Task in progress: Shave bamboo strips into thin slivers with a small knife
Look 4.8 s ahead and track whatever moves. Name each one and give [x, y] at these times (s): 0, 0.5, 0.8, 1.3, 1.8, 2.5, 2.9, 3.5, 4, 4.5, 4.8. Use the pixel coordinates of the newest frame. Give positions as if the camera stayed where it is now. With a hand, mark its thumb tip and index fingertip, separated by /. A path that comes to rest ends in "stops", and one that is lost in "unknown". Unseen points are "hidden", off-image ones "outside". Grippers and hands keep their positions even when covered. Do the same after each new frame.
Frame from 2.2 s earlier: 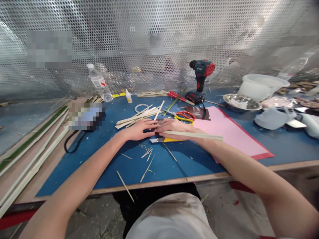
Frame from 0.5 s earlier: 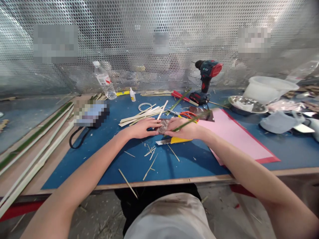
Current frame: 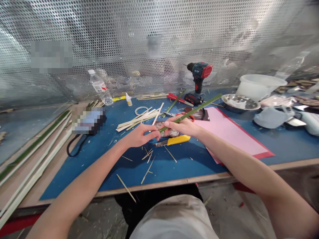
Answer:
green-backed bamboo strip: [190, 113] [189, 113] [182, 104] [175, 106] [145, 108] [156, 111] [156, 110] [154, 112] [155, 112] [156, 110] [158, 110]
yellow utility knife: [172, 141] [172, 141] [172, 141] [172, 141] [172, 141] [171, 140] [169, 131] [167, 132] [168, 128] stops
left hand: [160, 134]/[160, 140] [160, 136]/[159, 141] [159, 139]/[157, 142] [150, 128]/[149, 133] [118, 95]/[122, 98] [155, 84]/[153, 78] [153, 82]/[155, 78] [152, 80]/[151, 80] [155, 81]/[152, 80] [153, 83]/[152, 79] [157, 82]/[156, 78]
right hand: [165, 124]/[161, 130] [164, 126]/[162, 131] [167, 116]/[165, 123] [183, 97]/[179, 100] [168, 118]/[168, 119] [168, 147]/[167, 142] [168, 134]/[164, 134] [162, 134]/[162, 136] [163, 130]/[157, 127] [163, 128]/[159, 127] [163, 128]/[160, 127]

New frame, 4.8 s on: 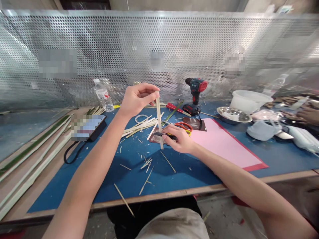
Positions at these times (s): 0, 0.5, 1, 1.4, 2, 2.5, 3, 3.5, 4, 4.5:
yellow utility knife: [171, 137] [177, 120] [175, 121] [174, 123] [177, 127] [177, 127] [177, 129] [177, 129] [179, 135] [174, 125]
left hand: [161, 96]/[159, 92] [165, 104]/[168, 93] [166, 105]/[164, 108] [164, 107]/[162, 111] [169, 110]/[166, 114] [170, 111]/[166, 114] [170, 112]/[167, 115] [170, 114]/[168, 116] [167, 111]/[165, 114] [166, 109]/[163, 112]
right hand: [164, 137]/[161, 136] [171, 120]/[174, 122] [168, 119]/[177, 123] [167, 120]/[175, 125] [171, 125]/[178, 131] [170, 126]/[177, 133] [170, 127]/[176, 133] [171, 127]/[179, 133] [173, 135]/[181, 136] [168, 123]/[176, 125]

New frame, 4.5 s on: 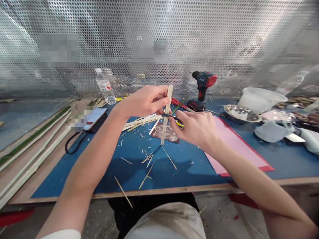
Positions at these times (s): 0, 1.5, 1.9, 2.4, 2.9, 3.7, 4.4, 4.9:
yellow utility knife: [178, 121] [181, 124] [181, 123] [184, 125] [179, 126] [181, 128] [179, 124] [180, 124]
right hand: [172, 119]/[181, 122] [175, 121]/[183, 127] [176, 121]/[186, 128] [176, 122]/[186, 126] [173, 123]/[178, 130] [173, 125]/[182, 133] [170, 125]/[179, 128] [173, 121]/[183, 124]

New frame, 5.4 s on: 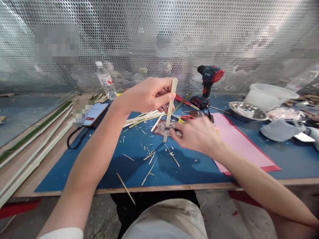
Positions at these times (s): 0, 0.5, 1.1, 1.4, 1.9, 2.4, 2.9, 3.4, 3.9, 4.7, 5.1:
green-backed bamboo strip: [169, 112] [170, 112] [169, 110] [169, 110] [169, 111] [169, 110] [170, 110] [171, 111] [170, 110] [180, 106] [169, 119]
yellow utility knife: [179, 133] [184, 123] [178, 144] [182, 126] [183, 121] [180, 141] [187, 120] [186, 120] [185, 126] [193, 118] [182, 126]
left hand: [179, 99]/[175, 103] [179, 98]/[176, 104] [177, 98]/[175, 102] [178, 96]/[175, 101] [178, 96]/[172, 101] [177, 96]/[174, 101] [178, 96]/[175, 101] [172, 94]/[165, 91] [174, 95]/[166, 93] [185, 110]/[182, 116] [178, 126]/[170, 131]
right hand: [174, 128]/[183, 130] [176, 120]/[185, 123] [171, 139]/[180, 140] [174, 126]/[183, 127] [177, 117]/[187, 122] [172, 139]/[180, 139] [180, 117]/[190, 120] [179, 117]/[189, 123] [178, 124]/[187, 128] [190, 117]/[184, 111] [180, 127]/[175, 118]

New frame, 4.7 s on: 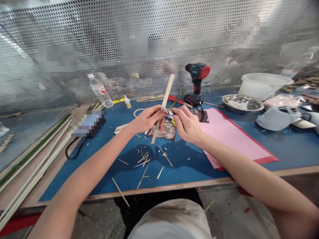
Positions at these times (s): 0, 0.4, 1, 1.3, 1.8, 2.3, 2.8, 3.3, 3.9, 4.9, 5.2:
green-backed bamboo strip: [163, 108] [154, 121] [155, 121] [151, 122] [147, 127] [144, 128] [145, 130] [145, 131] [143, 122] [144, 124] [145, 124]
yellow utility knife: [178, 118] [170, 127] [168, 129] [167, 127] [165, 126] [161, 124] [161, 126] [161, 127] [172, 114] [166, 129] [166, 125]
left hand: [167, 111]/[167, 117] [163, 127]/[157, 133] [163, 129]/[158, 136] [160, 124]/[153, 136] [157, 122]/[150, 133] [152, 122]/[145, 131] [152, 124]/[147, 132] [151, 124]/[146, 132] [144, 119]/[152, 127] [153, 125]/[149, 131] [154, 125]/[150, 133]
right hand: [175, 117]/[170, 111] [167, 128]/[163, 120] [167, 130]/[160, 121] [163, 129]/[159, 119] [159, 129]/[156, 119] [153, 128]/[152, 118] [153, 129]/[154, 120] [153, 128]/[153, 119] [167, 114]/[168, 108] [161, 128]/[158, 117] [161, 127]/[158, 117]

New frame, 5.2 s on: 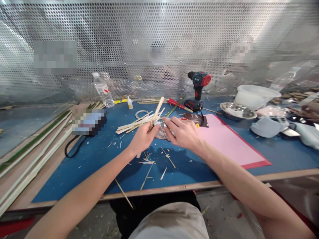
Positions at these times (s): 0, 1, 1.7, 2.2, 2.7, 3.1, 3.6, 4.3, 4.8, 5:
green-backed bamboo strip: [152, 125] [154, 127] [153, 126] [154, 126] [153, 127] [154, 127] [154, 126] [158, 128] stops
yellow utility knife: [172, 127] [189, 108] [170, 128] [170, 128] [171, 125] [175, 123] [184, 116] [184, 114] [173, 127] [171, 127]
left hand: [161, 125]/[156, 134] [163, 127]/[155, 136] [163, 128]/[154, 134] [162, 126]/[154, 135] [162, 125]/[157, 135] [162, 123]/[158, 135] stops
right hand: [167, 128]/[164, 118] [185, 107]/[185, 101] [165, 130]/[160, 124] [165, 130]/[160, 124] [166, 129]/[161, 122] [168, 125]/[164, 119] [179, 115]/[176, 108] [180, 114]/[180, 109] [166, 126]/[165, 120] [166, 127]/[165, 123]

